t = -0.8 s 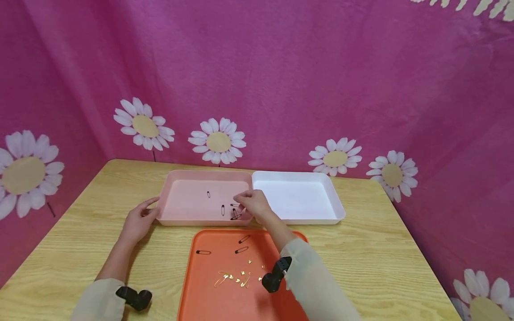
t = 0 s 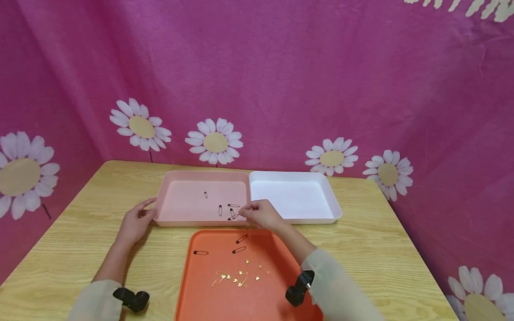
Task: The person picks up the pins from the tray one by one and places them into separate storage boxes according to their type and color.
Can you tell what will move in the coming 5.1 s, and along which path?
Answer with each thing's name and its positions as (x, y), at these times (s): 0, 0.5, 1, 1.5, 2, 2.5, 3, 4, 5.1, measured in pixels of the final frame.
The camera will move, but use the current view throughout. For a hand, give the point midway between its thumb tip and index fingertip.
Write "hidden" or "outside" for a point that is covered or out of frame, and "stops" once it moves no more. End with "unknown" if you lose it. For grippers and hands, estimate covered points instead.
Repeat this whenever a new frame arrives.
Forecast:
black safety pin: (239, 250) (239, 250) (239, 250) (238, 250) (236, 244) (237, 242) (240, 230) (230, 205) (227, 214)
right hand: (244, 211) (247, 224) (251, 240) (247, 243) (246, 242) (248, 242) (250, 230) (240, 207) (237, 207)

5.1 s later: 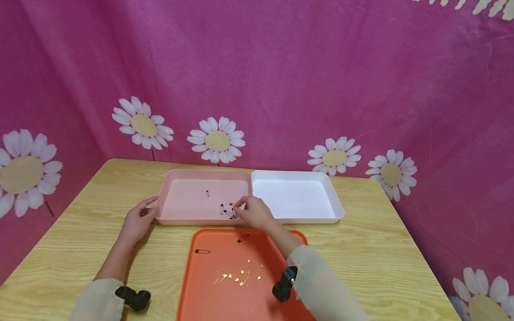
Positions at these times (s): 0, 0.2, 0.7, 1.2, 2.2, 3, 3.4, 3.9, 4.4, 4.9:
black safety pin: (243, 238) (243, 238) (243, 238) (243, 238) (242, 236) (246, 227) (244, 218) (242, 208) (240, 198) (237, 195)
right hand: (239, 206) (242, 208) (249, 218) (251, 230) (251, 233) (252, 228) (253, 219) (250, 208) (248, 200) (246, 196)

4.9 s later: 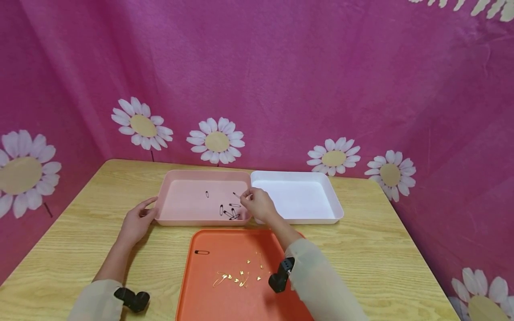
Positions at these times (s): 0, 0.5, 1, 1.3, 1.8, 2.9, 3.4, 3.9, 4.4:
black safety pin: (237, 195) (235, 195) (242, 206) (246, 214) stops
right hand: (246, 197) (244, 196) (245, 196) (246, 199) (238, 209) (210, 247) stops

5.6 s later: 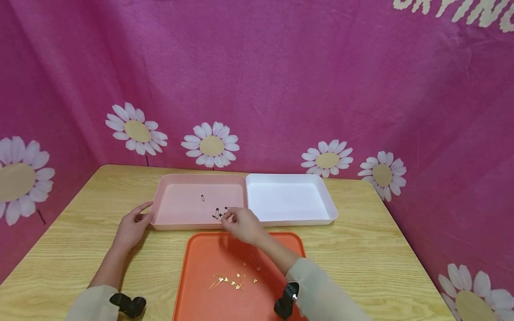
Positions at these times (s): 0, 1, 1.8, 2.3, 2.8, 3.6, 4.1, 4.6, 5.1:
black safety pin: (218, 218) (225, 201) (221, 219) stops
left hand: (161, 204) (161, 205) (161, 205) (161, 205) (161, 205) (161, 200) (188, 211) (213, 263) (215, 281)
right hand: (228, 219) (235, 203) (238, 200) (253, 198) (274, 196) (333, 194) (331, 202) stops

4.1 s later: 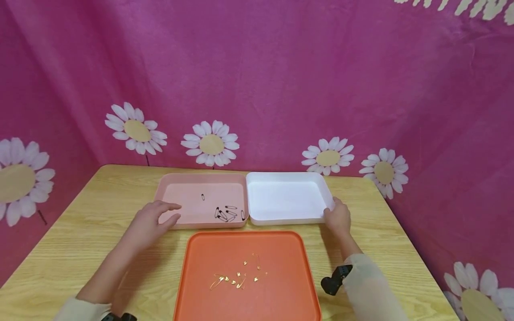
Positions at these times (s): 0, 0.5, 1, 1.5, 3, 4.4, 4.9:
gold safety pin: (216, 284) (216, 284) (219, 281) (221, 282) (239, 200) (261, 197) (263, 207)
left hand: (187, 210) (213, 263) (216, 280) (217, 278) (239, 204) (261, 194) (263, 193)

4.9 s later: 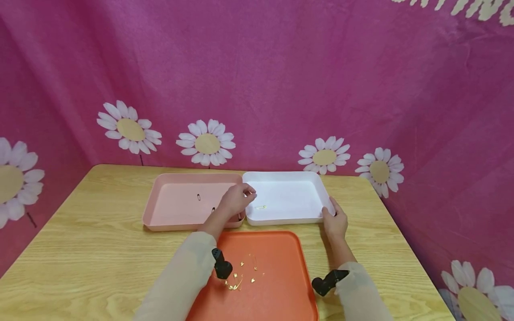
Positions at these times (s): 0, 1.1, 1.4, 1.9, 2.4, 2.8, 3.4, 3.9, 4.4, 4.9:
gold safety pin: (223, 281) (223, 281) (223, 281) (223, 281) (222, 282) (223, 281) (230, 255) (239, 230) (248, 213) (255, 202)
left hand: (260, 193) (245, 226) (232, 249) (221, 278) (224, 275) (222, 275) (228, 251) (238, 229) (246, 214) (254, 203)

